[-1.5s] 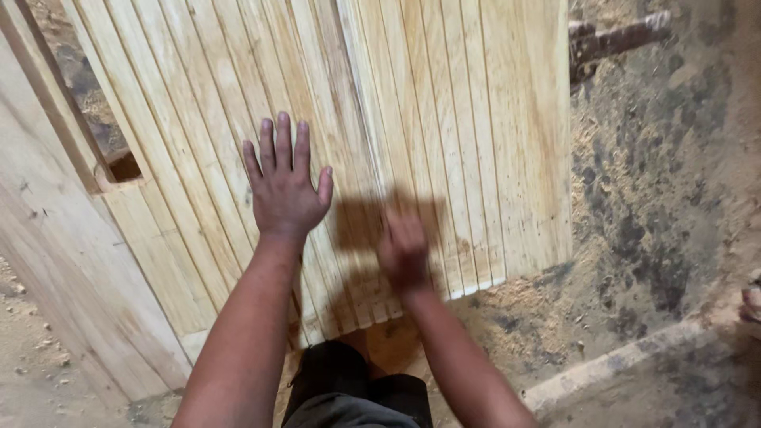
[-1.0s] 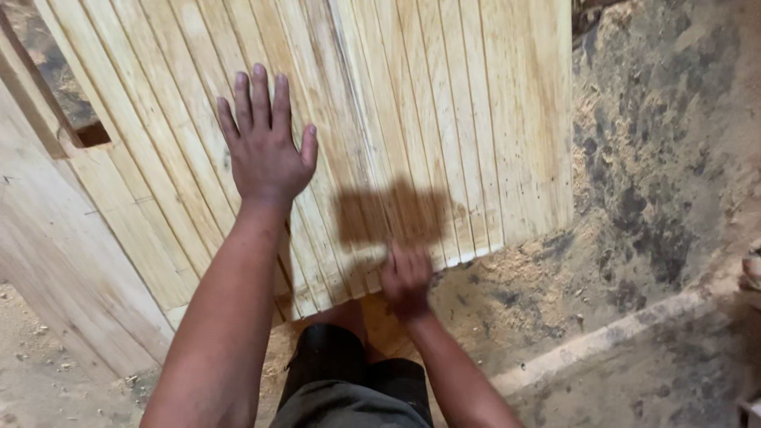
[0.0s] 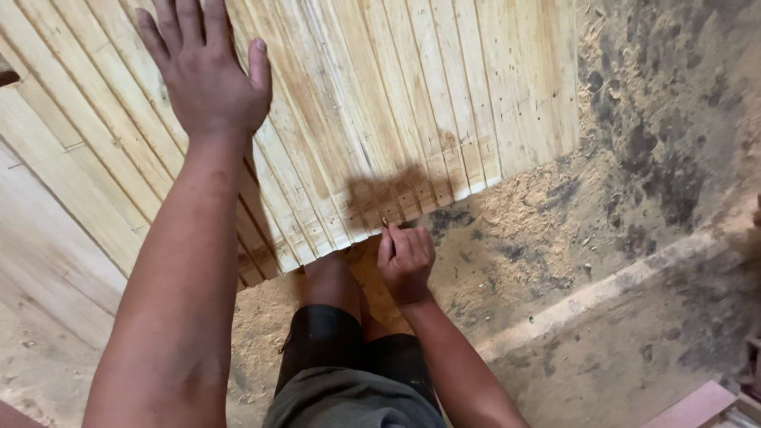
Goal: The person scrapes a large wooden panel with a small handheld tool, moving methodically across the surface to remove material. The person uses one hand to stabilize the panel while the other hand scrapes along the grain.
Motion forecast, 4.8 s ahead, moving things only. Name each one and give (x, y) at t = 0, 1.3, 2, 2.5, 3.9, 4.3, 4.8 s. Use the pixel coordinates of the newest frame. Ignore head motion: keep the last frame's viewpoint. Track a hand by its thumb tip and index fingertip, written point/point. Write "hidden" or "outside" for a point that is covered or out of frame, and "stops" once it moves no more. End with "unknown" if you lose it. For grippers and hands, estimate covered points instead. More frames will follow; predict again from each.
small dark reddish-brown scraping tool: (386, 227) (379, 213) (370, 205) (380, 214) (368, 201) (367, 197) (368, 175)
left hand: (255, 50)/outside (366, 205)/(349, 202) (376, 214)/(368, 214) (388, 219)/(379, 223) (375, 199)/(373, 203) (376, 201)/(375, 207) (372, 189)/(374, 192)
right hand: (385, 226)/(388, 226) (435, 101)/(452, 76) (406, 55)/(433, 12) (411, 50)/(436, 3) (405, 47)/outside stops

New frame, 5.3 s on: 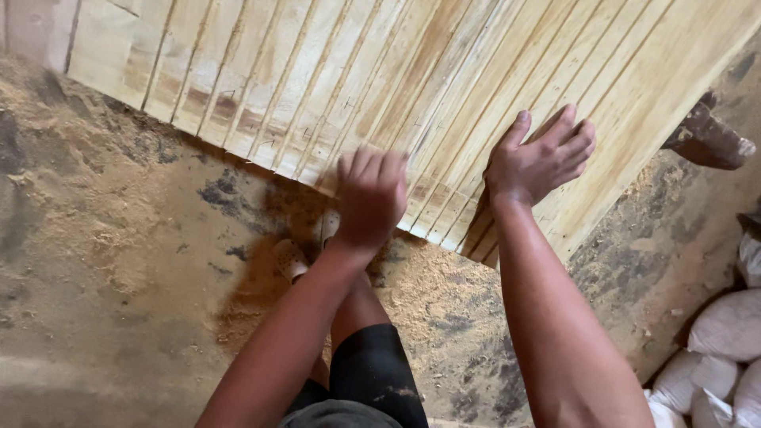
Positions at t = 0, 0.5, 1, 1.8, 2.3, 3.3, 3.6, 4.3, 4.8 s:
left hand: (400, 162)/(398, 166) (392, 178)/(387, 191) (408, 167)/(398, 172) (471, 40)/(476, 33) outside (412, 140)/(421, 136) (469, 70)/(485, 56) (490, 15)/outside (426, 116)/(424, 115)

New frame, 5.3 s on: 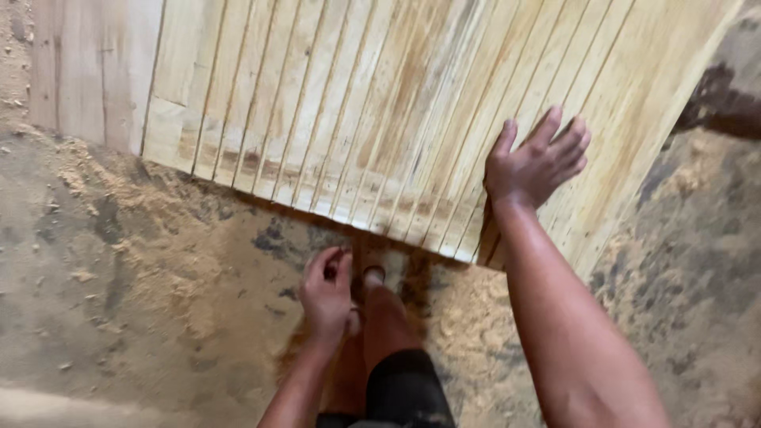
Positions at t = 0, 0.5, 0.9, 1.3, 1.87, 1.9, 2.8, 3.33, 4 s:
small dark reddish-brown scraping tool: (332, 269) (359, 236) (363, 224) (370, 216) (376, 204) (376, 204) (376, 207) (374, 224) (373, 246)
left hand: (345, 259)/(336, 253) (362, 234)/(358, 234) (363, 228)/(358, 223) (371, 213)/(368, 220) (379, 212)/(374, 213) (378, 211)/(372, 213) (379, 208)/(382, 210) (375, 235)/(378, 233) (372, 247)/(374, 248)

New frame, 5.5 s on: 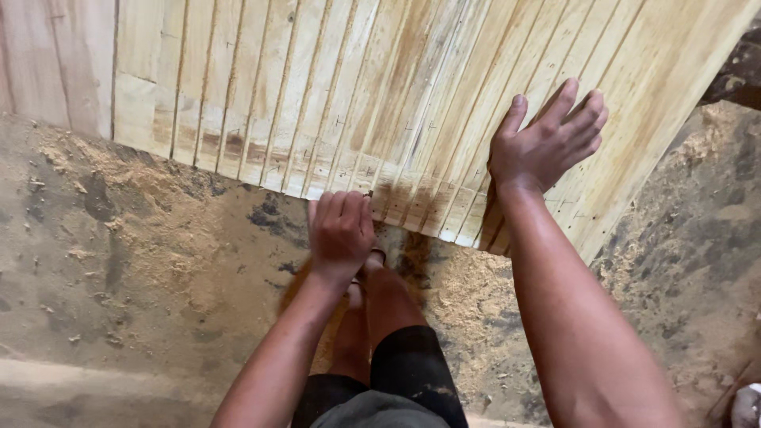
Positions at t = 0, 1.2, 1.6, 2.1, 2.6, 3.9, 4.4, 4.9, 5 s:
left hand: (368, 200)/(361, 204) (397, 112)/(396, 120) (399, 107)/(399, 112) (400, 100)/(402, 100) (414, 67)/(416, 57) (383, 139)/(386, 141) (380, 131)/(390, 127) (393, 113)/(402, 109) (397, 82)/(409, 79)

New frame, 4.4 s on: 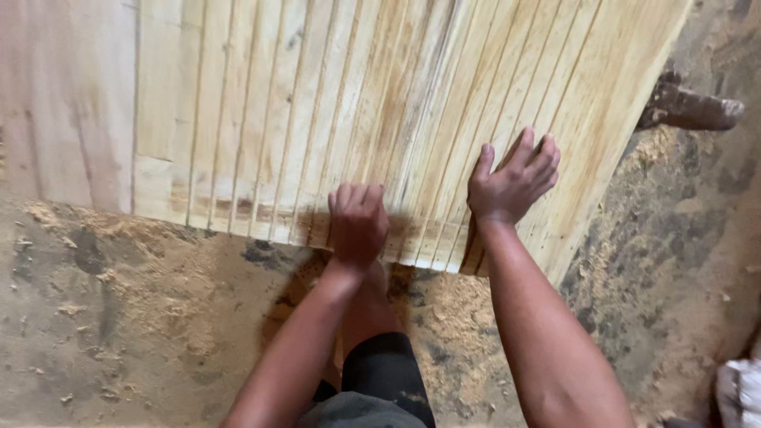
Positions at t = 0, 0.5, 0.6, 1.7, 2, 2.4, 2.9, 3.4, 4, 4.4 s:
small dark reddish-brown scraping tool: hidden hidden hidden hidden hidden hidden (404, 102) (399, 141) (394, 154) (403, 126)
left hand: (373, 187)/(382, 183) (382, 171)/(390, 167) (383, 144)/(393, 140) (395, 126)/(400, 110) (412, 71)/(417, 66) (412, 100)/(413, 91) (370, 19)/outside (376, 33)/outside (376, 39)/outside (373, 38)/outside
right hand: (489, 147)/(532, 130) (491, 145)/(533, 128) (490, 147)/(532, 130) (491, 145)/(536, 129) (490, 146)/(534, 131) (484, 145)/(529, 132) (481, 138)/(507, 135) (401, 151)/(408, 139) (397, 156)/(402, 150) (405, 129)/(408, 123)

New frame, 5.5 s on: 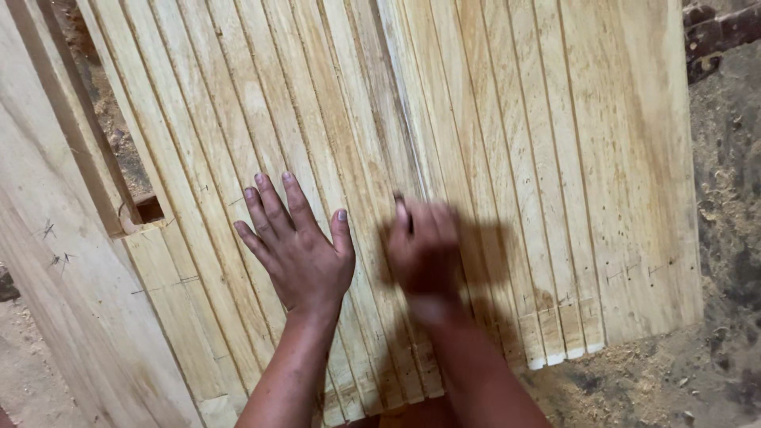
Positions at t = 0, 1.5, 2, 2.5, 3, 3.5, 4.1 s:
small dark reddish-brown scraping tool: (400, 201) (367, 63) (370, 104) (362, 90) (363, 98) (369, 128) (388, 185)
right hand: (403, 204)/(405, 204) (372, 79)/(371, 78) (370, 125)/(371, 130) (366, 120)/(364, 123) (364, 119)/(364, 130) (369, 144)/(369, 153) (386, 185)/(386, 185)

